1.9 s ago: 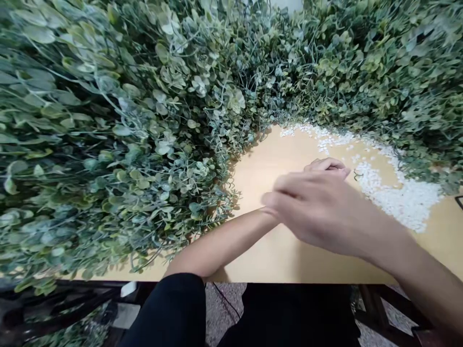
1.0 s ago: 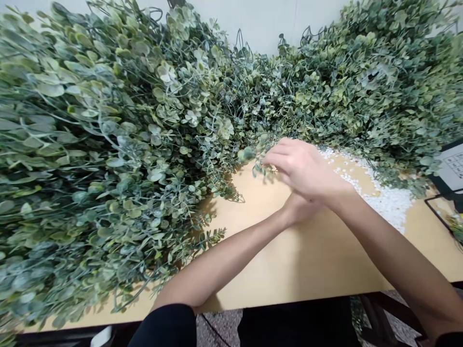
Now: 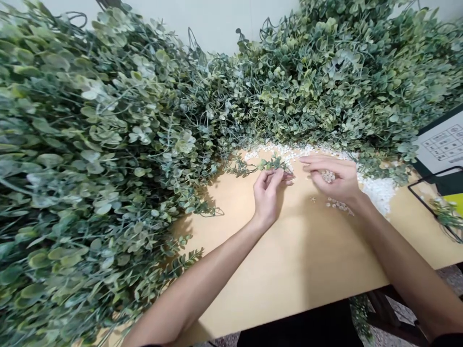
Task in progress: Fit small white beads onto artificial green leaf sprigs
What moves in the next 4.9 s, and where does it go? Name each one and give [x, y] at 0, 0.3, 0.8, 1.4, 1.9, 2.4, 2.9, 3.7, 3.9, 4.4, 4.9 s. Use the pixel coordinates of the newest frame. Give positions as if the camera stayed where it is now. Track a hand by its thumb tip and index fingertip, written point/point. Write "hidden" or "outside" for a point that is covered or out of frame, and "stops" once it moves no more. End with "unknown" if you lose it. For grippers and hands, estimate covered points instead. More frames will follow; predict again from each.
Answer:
small green leaf sprig: [273, 166] [278, 164] [285, 169] [295, 184] [304, 187] [301, 181] [303, 182] [304, 184] [304, 184] [301, 180] [298, 180]
left hand: [284, 170]/[280, 175] [286, 173]/[282, 181] [296, 179]/[287, 171] [294, 179]/[294, 187] [305, 186]/[296, 176] [293, 178]/[288, 174] [294, 177]/[289, 174] [296, 178]/[290, 172] [293, 175]/[290, 172] [296, 179]/[289, 177] [292, 178]/[286, 180]
right hand: [313, 170]/[304, 172] [333, 156]/[326, 151] [332, 160]/[326, 161] [330, 161]/[324, 162] [310, 174]/[312, 165] [310, 172]/[314, 164] [308, 178]/[305, 174] [307, 179]/[303, 174] [306, 181]/[302, 176] [309, 181]/[306, 173] [311, 179]/[309, 168]

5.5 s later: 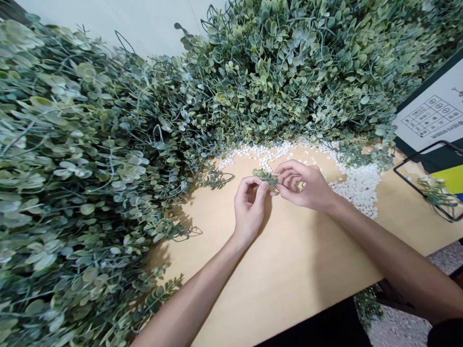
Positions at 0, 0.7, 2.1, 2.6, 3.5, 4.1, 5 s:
small green leaf sprig: [268, 179] [268, 174] [273, 198] [278, 195] [273, 197] [274, 199] [273, 202]
small white bead: hidden hidden hidden [298, 146] [281, 179] [280, 182] [278, 185]
left hand: [267, 183]/[263, 186] [277, 190]/[256, 183] [270, 189]/[262, 180] [268, 184]/[267, 183] [266, 184]/[268, 188] [268, 185]/[269, 192] [270, 186]/[270, 196]
right hand: [280, 190]/[275, 177] [278, 189]/[275, 175] [307, 158]/[304, 147] [299, 159]/[297, 148] [281, 185]/[282, 162] [280, 188]/[280, 170] [278, 193]/[277, 174]

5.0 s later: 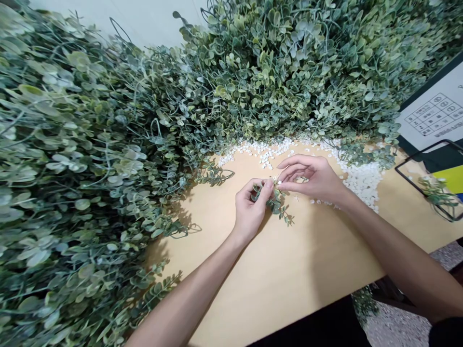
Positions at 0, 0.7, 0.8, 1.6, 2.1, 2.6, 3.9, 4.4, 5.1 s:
small white bead: [279, 182] [279, 182] [279, 182] [272, 180] [273, 181] [273, 183] [256, 177] hidden hidden
left hand: [271, 183]/[271, 193] [272, 183]/[272, 192] [272, 183]/[272, 192] [267, 182]/[268, 192] [267, 181]/[268, 192] [269, 182]/[270, 194] [278, 187]/[263, 193] [279, 187]/[268, 187] [275, 183]/[267, 182]
right hand: [279, 190]/[278, 171] [279, 189]/[279, 172] [279, 190]/[279, 173] [272, 187]/[278, 172] [273, 189]/[277, 177] [272, 192]/[277, 180] [302, 161]/[294, 155] [302, 165]/[292, 160] [282, 176]/[286, 165]

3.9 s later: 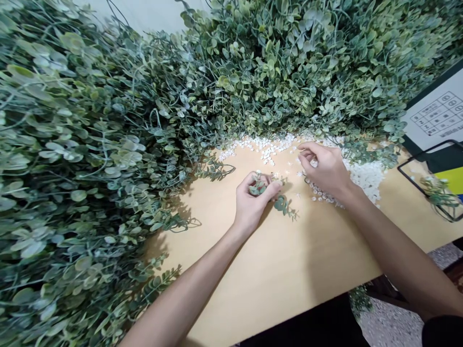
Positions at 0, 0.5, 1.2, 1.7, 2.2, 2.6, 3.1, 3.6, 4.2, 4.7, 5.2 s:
left hand: [280, 183]/[265, 189] [282, 183]/[270, 183] [277, 179]/[269, 178] [276, 178]/[272, 179] [274, 178]/[269, 173] [274, 177]/[274, 179] [274, 177]/[273, 182] stops
right hand: [305, 158]/[297, 152] [304, 162]/[295, 157] [285, 172]/[289, 161] [280, 187]/[283, 172] [281, 181]/[287, 166] [282, 173]/[287, 164] [278, 177]/[285, 168] [278, 179]/[285, 169] stops

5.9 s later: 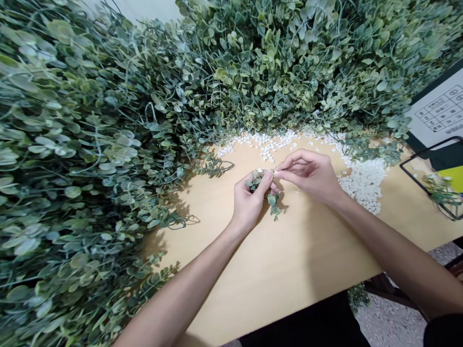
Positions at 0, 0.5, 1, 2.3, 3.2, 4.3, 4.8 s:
small green leaf sprig: [265, 190] [265, 192] [265, 193] [263, 181] [261, 183] stops
small white bead: [260, 171] [260, 172] [261, 173] hidden [250, 172] stops
left hand: [272, 174]/[274, 181] [274, 176]/[274, 183] [275, 177]/[274, 186] [288, 186]/[261, 161] [279, 178]/[262, 182] [275, 173]/[271, 182] [273, 173]/[270, 181]
right hand: [275, 178]/[284, 171] [276, 180]/[287, 173] [276, 181]/[289, 175] [311, 149]/[301, 141] [298, 159]/[287, 159] [281, 176]/[283, 161] [281, 180]/[282, 164]

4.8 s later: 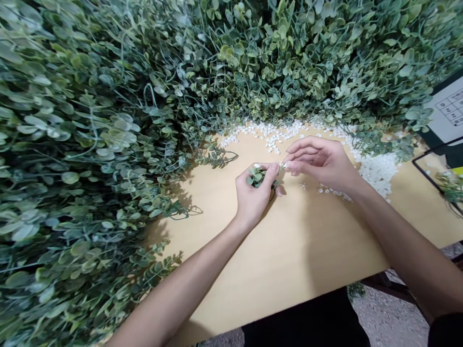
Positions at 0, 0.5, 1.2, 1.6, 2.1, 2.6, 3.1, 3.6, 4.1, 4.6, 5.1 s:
small green leaf sprig: [263, 175] [263, 176] [264, 176] [265, 176] [263, 176] [264, 175] [263, 175] [264, 174] [297, 185] hidden hidden
left hand: [280, 164]/[275, 174] [279, 164]/[276, 173] [281, 166]/[281, 174] [279, 165]/[277, 175] [279, 165]/[275, 177] [278, 165]/[275, 177] [278, 165]/[275, 177] [279, 163]/[278, 169] [271, 168]/[272, 154] [286, 172]/[286, 171] [275, 166]/[271, 155]
right hand: [288, 172]/[289, 155] [287, 173]/[289, 156] [287, 173]/[291, 159] [282, 174]/[287, 167] [280, 174]/[285, 168] [280, 178]/[285, 167] [280, 179]/[285, 168] [281, 174]/[289, 162] [329, 177]/[342, 148] [318, 219]/[313, 190] [238, 155]/[216, 155]

